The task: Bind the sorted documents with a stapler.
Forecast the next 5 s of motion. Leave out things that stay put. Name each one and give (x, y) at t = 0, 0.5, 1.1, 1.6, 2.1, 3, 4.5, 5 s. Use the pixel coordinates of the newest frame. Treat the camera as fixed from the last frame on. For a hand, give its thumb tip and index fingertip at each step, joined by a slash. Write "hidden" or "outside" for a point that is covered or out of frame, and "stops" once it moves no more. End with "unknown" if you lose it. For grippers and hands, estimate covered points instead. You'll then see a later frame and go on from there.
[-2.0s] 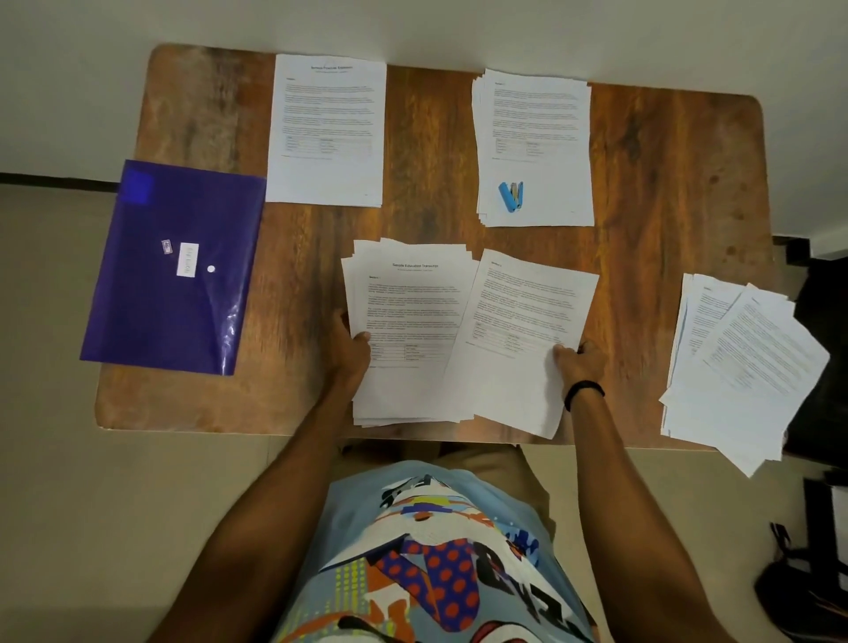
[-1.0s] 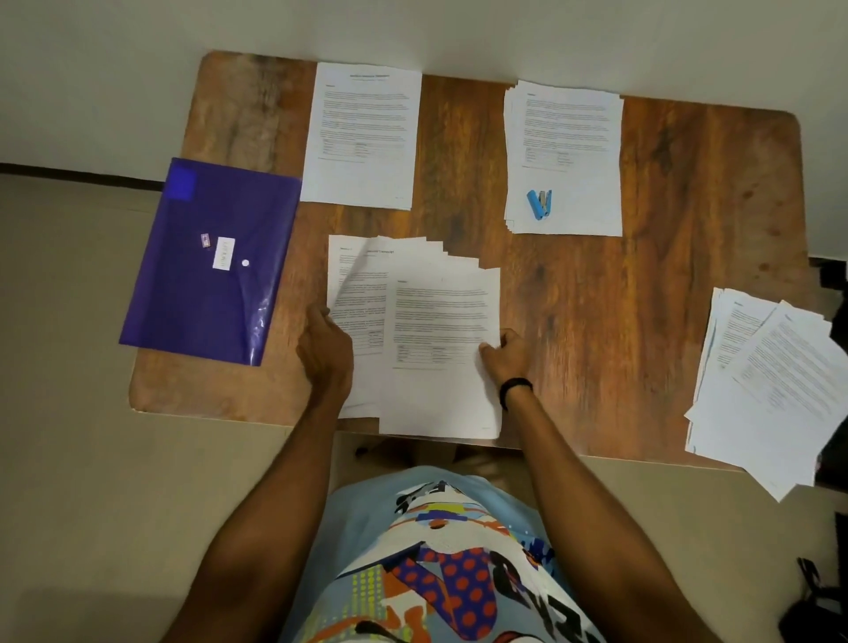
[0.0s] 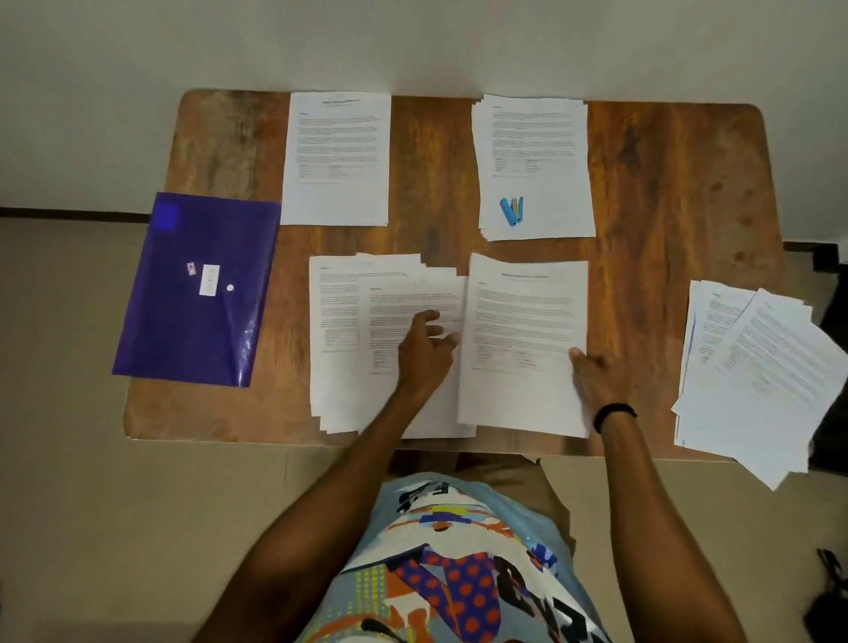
printed document with title page: (525, 345) (552, 354) (552, 354) (552, 354) (552, 354) (552, 354) (532, 267) (537, 289)
printed sheet: (416, 355) (416, 355) (416, 355) (401, 368) (467, 222) (464, 317) hidden hidden
left hand: (460, 334)/(440, 314) (417, 365)/(382, 319) (405, 376)/(368, 333) (398, 378)/(361, 335) (374, 360)/(333, 327) (431, 295)/(422, 286) (503, 191)/(510, 191) (500, 246)/(497, 252)
right hand: (568, 348)/(567, 362) (558, 339)/(575, 327) (387, 292)/(409, 260) (370, 285)/(397, 266) (552, 199)/(543, 192) (560, 334)/(630, 323) (610, 227)/(601, 228) (586, 272)/(586, 255)

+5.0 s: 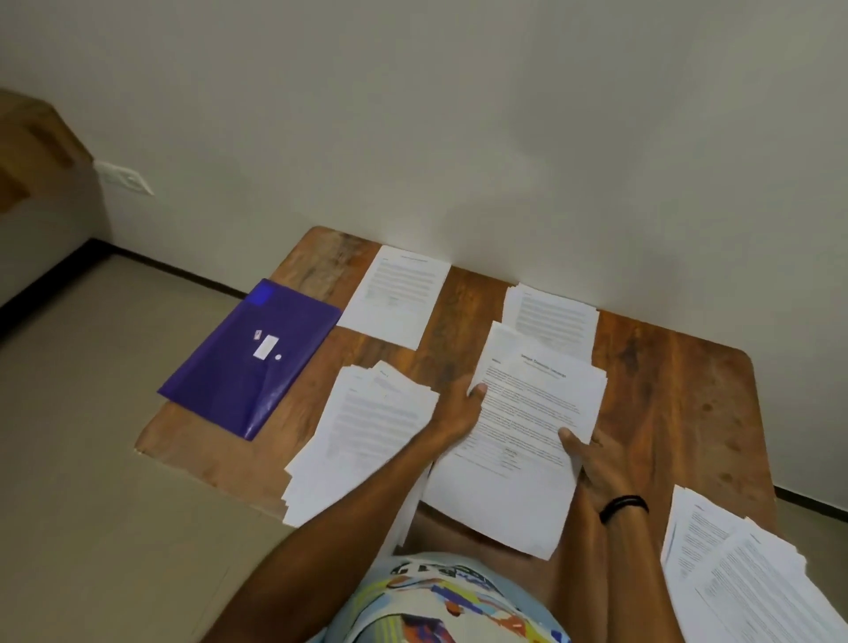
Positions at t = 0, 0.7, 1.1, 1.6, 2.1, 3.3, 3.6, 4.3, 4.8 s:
loose pile of printed papers: (358, 444) (358, 444) (358, 444) (355, 442) (348, 435) (333, 439) (329, 439) (336, 439) (363, 441)
printed document with title page: (519, 437) (546, 497) stops
printed sheet: hidden hidden hidden hidden hidden (387, 451) (395, 452) (418, 450) (488, 454)
left hand: (490, 385)/(489, 392) (409, 438)/(395, 422) (392, 483)/(375, 429) (369, 443)/(360, 429) (371, 432)/(366, 408) (341, 424)/(338, 420) (341, 419)/(338, 419) (350, 416)/(346, 413) (461, 407)/(453, 405)
right hand: (556, 429)/(563, 418) (525, 453)/(554, 444) (392, 446)/(420, 411) (413, 416)/(428, 410) (389, 389)/(376, 409) (386, 427)/(405, 421) (423, 425)/(435, 421) (456, 429)/(464, 426) (530, 443)/(537, 433)

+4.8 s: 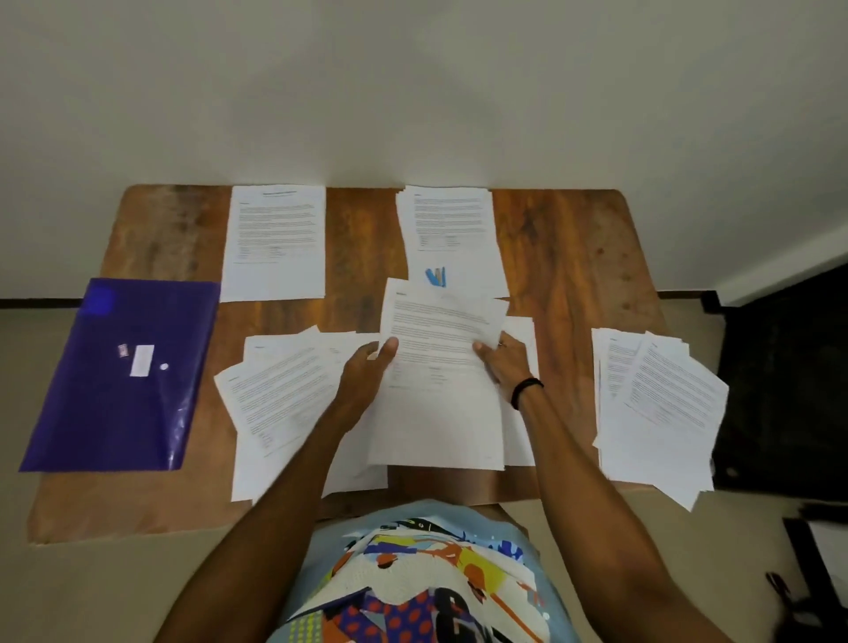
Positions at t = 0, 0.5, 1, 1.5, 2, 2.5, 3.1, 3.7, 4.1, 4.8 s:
printed document with title page: (519, 384) (479, 391) (480, 392) (484, 416) (528, 394) (450, 399) (507, 384) stops
printed sheet: (439, 374) (397, 380) (409, 387) (407, 395) (428, 408) hidden hidden hidden hidden hidden
left hand: (399, 344)/(389, 342) (369, 366)/(359, 359) (383, 371)/(369, 364) (381, 376)/(368, 368) (404, 383)/(399, 381) (436, 383)/(425, 371) (411, 389)/(396, 378) (321, 416)/(308, 390) (312, 384)/(302, 387) (280, 410)/(280, 410)
right hand: (472, 346)/(476, 334) (495, 355)/(535, 317) (488, 361)/(512, 321) (514, 384)/(516, 379) (546, 366)/(531, 352) (475, 362)/(478, 354) (533, 365)/(543, 356) (362, 386)/(365, 377) (311, 392)/(309, 401) (358, 390)/(353, 396)

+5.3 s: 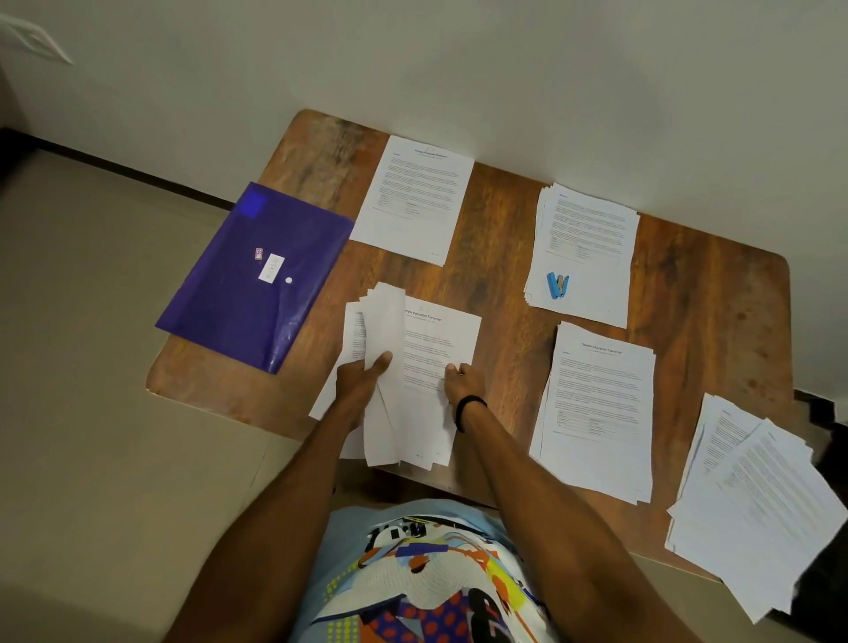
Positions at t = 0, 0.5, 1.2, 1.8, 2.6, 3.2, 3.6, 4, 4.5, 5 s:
loose pile of printed papers: (396, 378) (395, 381) (383, 380) (378, 366) (405, 374) stops
printed document with title page: (595, 410) (595, 410) (595, 410) (595, 410) (595, 410) (588, 411) (559, 424) (580, 432) (650, 424) (559, 412)
printed sheet: hidden hidden (424, 373) (491, 382) (537, 372) (525, 367) (524, 372) (523, 385) (526, 399) hidden
left hand: (395, 353)/(383, 357) (405, 355)/(394, 365) (364, 340)/(365, 339) (408, 356)/(398, 362) (506, 356)/(498, 346) (499, 356)/(488, 346) (496, 361)/(486, 351) (492, 372)/(483, 360) (511, 381)/(506, 372) (540, 394)/(533, 380)
right hand: (450, 367)/(445, 375) (385, 364)/(395, 363) (440, 383)/(441, 382) (531, 389)/(528, 379) (602, 382)/(618, 373) (598, 392)/(635, 345) (632, 372)/(624, 387) (638, 413)/(639, 404) (702, 381)/(704, 357) (607, 370)/(606, 362)

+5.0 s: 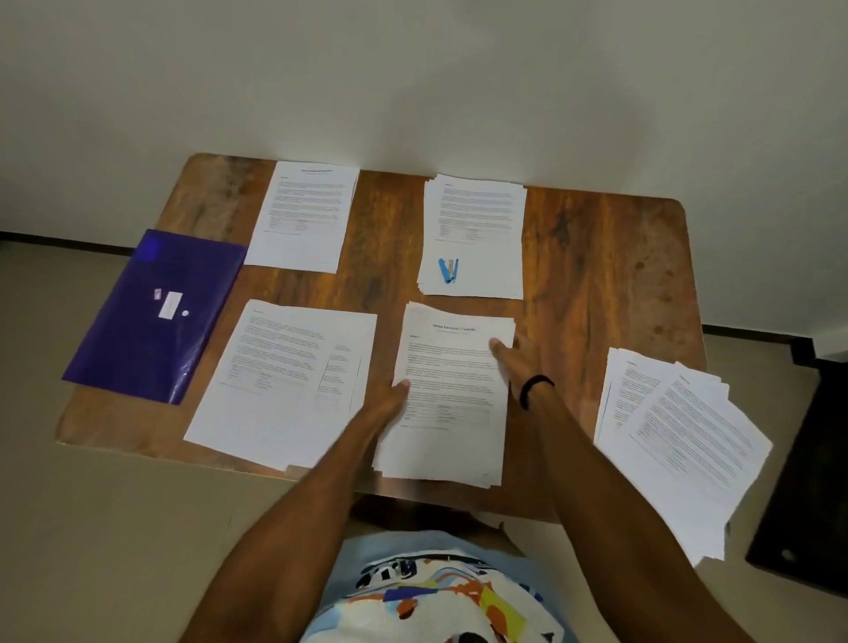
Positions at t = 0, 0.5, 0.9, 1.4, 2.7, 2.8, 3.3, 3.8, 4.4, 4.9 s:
printed document with title page: (449, 392) (487, 388) stops
printed sheet: (264, 383) (264, 383) (264, 383) (264, 383) (403, 377) (415, 380) (387, 374) (387, 378) stops
left hand: (414, 377)/(413, 365) (415, 372)/(415, 371) (333, 372)/(336, 370) (278, 380)/(268, 355) (370, 354)/(361, 342) (377, 358)/(377, 352) (354, 355)/(347, 349) (354, 358)/(346, 352) stops
right hand: (488, 341)/(490, 334) (516, 372)/(516, 367) (508, 361)/(537, 352) (305, 366)/(332, 321) (429, 364)/(423, 343) (449, 361)/(443, 342) (479, 375)/(554, 380) (481, 374)/(555, 376) (516, 380)/(535, 384) (513, 374)/(538, 382)

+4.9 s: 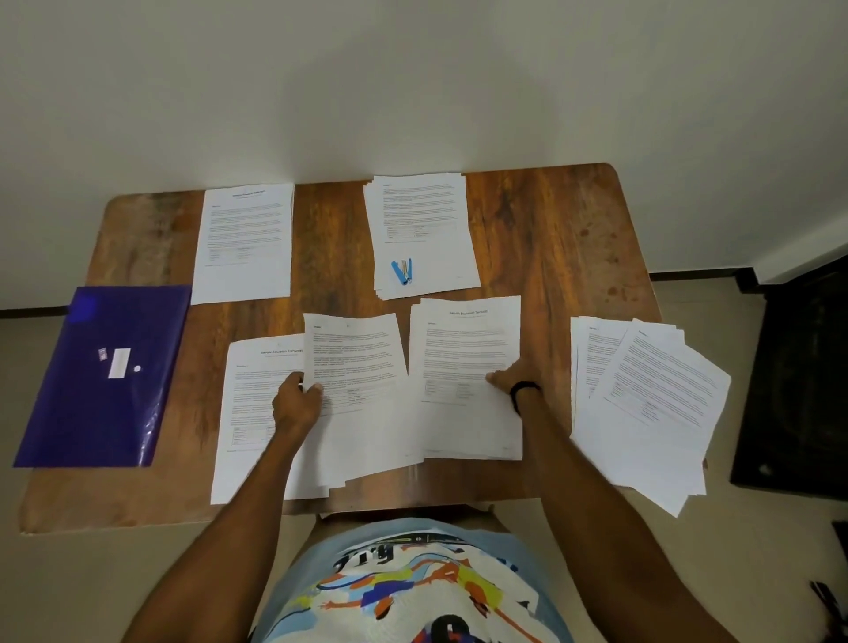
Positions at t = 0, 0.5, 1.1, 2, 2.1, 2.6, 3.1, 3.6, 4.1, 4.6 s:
loose pile of printed papers: (268, 419) (268, 419) (268, 419) (268, 419) (268, 419) (268, 419) (268, 419) (255, 419) (241, 427) (226, 424)
printed document with title page: (466, 378) (458, 378) (490, 367) (423, 400) (430, 397) (448, 393) stops
printed sheet: (360, 395) (340, 395) (371, 396) hidden hidden hidden hidden hidden hidden hidden
printed sheet: hidden hidden hidden hidden hidden hidden hidden (285, 411) (279, 416) (345, 379)
left hand: (320, 384)/(314, 378) (301, 383)/(294, 379) (321, 386)/(319, 376) (381, 391)/(386, 385) (384, 396)/(390, 388) (329, 410)/(279, 388) (319, 424)/(269, 395) (274, 420)/(263, 407) (240, 414)/(248, 416) (287, 403)/(257, 403)
right hand: (485, 362)/(511, 363) (449, 378)/(503, 373) (520, 369)/(516, 355) (447, 395)/(462, 375) (456, 397)/(472, 377) (407, 387)/(417, 366) (308, 404)/(316, 396) (291, 391)/(305, 382) (288, 401)/(305, 373) (383, 362)/(387, 357)

